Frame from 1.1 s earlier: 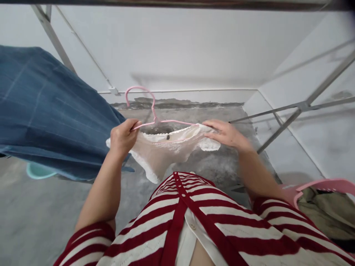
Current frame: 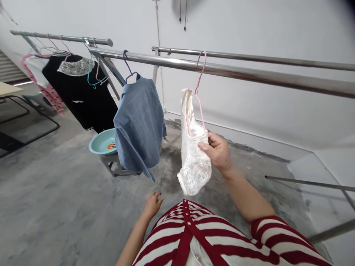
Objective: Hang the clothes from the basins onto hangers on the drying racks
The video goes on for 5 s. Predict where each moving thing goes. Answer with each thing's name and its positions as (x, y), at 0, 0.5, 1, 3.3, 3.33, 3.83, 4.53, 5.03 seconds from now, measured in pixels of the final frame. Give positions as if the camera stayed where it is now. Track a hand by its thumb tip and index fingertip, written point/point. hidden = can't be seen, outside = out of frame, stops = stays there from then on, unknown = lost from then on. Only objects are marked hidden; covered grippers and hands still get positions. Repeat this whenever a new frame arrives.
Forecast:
cream lace top: (194, 151) (163, 139) (164, 141) (209, 165) stops
light pink hanger: (196, 96) (164, 92) (169, 92) hidden hidden hidden (187, 89) (187, 89)
left hand: (161, 198)/(162, 194) (153, 203)/(154, 199) (157, 197)/(159, 193) (245, 231)/(239, 225) (244, 230)/(238, 224) (263, 238)/(255, 231) (321, 214)/(302, 173) (269, 168)/(268, 158)
right hand: (199, 143)/(199, 141) (164, 124)/(168, 128) (163, 124)/(165, 124) outside outside unknown

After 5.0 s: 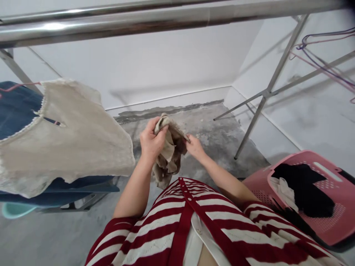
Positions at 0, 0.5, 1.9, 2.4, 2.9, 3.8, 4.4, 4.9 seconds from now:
khaki shirt: (169, 150) (162, 149) (198, 158) (196, 160) (190, 154) (202, 143) (213, 138) (200, 136)
purple hanger: (333, 53) (333, 53) (343, 51) outside (251, 148) (220, 150) (241, 150) (234, 151)
left hand: (163, 127)/(161, 119) (138, 148)/(140, 140) (187, 150)/(184, 148) (186, 150)/(183, 148) (182, 131)/(181, 128) (195, 133)/(195, 126) (193, 129)/(190, 128) (189, 112)/(185, 114)
right hand: (184, 137)/(183, 134) (181, 136)/(176, 133) outside outside (257, 132)/(254, 128) (229, 139)/(224, 139) (264, 135)/(258, 136) (250, 136)/(246, 138)

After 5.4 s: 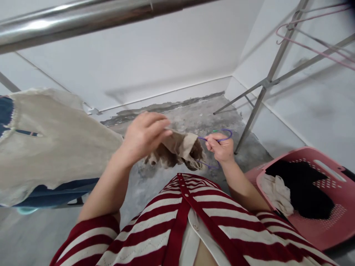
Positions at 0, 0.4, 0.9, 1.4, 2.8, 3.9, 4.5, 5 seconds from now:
khaki shirt: (175, 150) (170, 153) (160, 156) (164, 155) (170, 160) (165, 151) (171, 151) (178, 155)
purple hanger: (205, 148) (191, 140) (174, 141) (157, 135) (166, 146) (132, 137) (133, 138) (158, 141)
left hand: (168, 133)/(167, 126) (170, 134)/(165, 135) (155, 139)/(152, 139) (142, 141)/(141, 138) (154, 153)/(157, 148) (123, 143)/(123, 135) (128, 143)/(130, 138) (150, 146)/(152, 139)
right hand: (208, 140)/(205, 140) (208, 139)/(206, 141) (185, 144)/(185, 144) (196, 135)/(197, 136) (209, 132)/(210, 130) (216, 135)/(216, 136) (220, 134)/(215, 131) (201, 144)/(199, 145)

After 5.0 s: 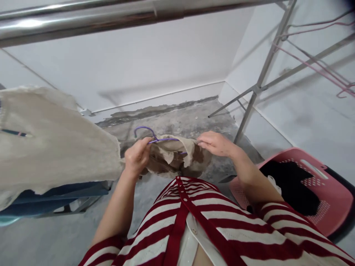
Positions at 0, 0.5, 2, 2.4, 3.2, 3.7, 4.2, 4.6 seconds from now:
khaki shirt: (175, 157) (186, 147) (124, 123) (119, 135) stops
purple hanger: (157, 141) (187, 125) (8, 77) outside hidden hidden hidden hidden
small white ruffled top: (273, 184) (273, 184) (273, 184) (273, 184) (273, 184) (261, 182) (314, 175) (274, 151)
left hand: (149, 145)/(151, 139) (125, 150)/(127, 147) (111, 199)/(114, 201) (120, 193)/(123, 195) (181, 170)/(180, 172) (190, 174)/(187, 176) (192, 167)/(189, 168) (207, 156)/(209, 157)
right hand: (200, 144)/(198, 145) (211, 133)/(209, 135) (24, 132)/(47, 130) (100, 154)/(104, 145) (293, 183)/(296, 182) (268, 178)/(269, 180) (337, 181)/(338, 177) (315, 162)/(285, 145)

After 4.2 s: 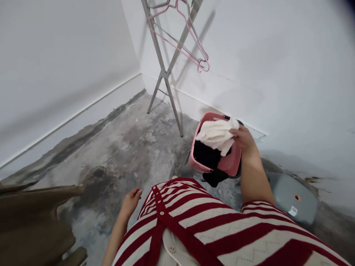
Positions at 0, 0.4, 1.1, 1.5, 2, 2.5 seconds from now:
small white ruffled top: (217, 134) (173, 152) (115, 180) (106, 197) (104, 196) (141, 200)
left hand: (143, 189)/(143, 191) (135, 184)/(145, 176) (50, 213)/(64, 204) (86, 184)/(99, 175) (89, 195)/(94, 185) (140, 199)/(140, 189)
right hand: (227, 131)/(227, 127) (199, 144)/(183, 135) (166, 134)/(163, 139) (134, 190)/(130, 169) (123, 204)/(116, 181) (136, 199)/(125, 186)

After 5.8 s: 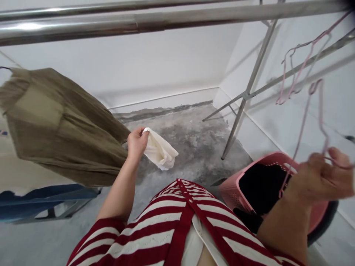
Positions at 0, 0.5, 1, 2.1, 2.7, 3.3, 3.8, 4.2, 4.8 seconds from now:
small white ruffled top: (160, 149) (154, 149) (168, 148) (191, 141) (182, 153) (168, 157) (164, 151) (173, 147) (190, 157)
pink hanger with green tip: hidden (200, 166) (196, 162) (233, 166) (219, 143) (210, 139) (174, 120) (170, 120) (181, 134)
left hand: (148, 131)/(149, 130) (150, 125)/(150, 123) (181, 153)/(184, 149) (163, 112)/(167, 111) (192, 133)/(188, 132) (179, 134)/(178, 134) (146, 123)/(144, 121) (145, 128)/(144, 125) (153, 142)/(157, 139)

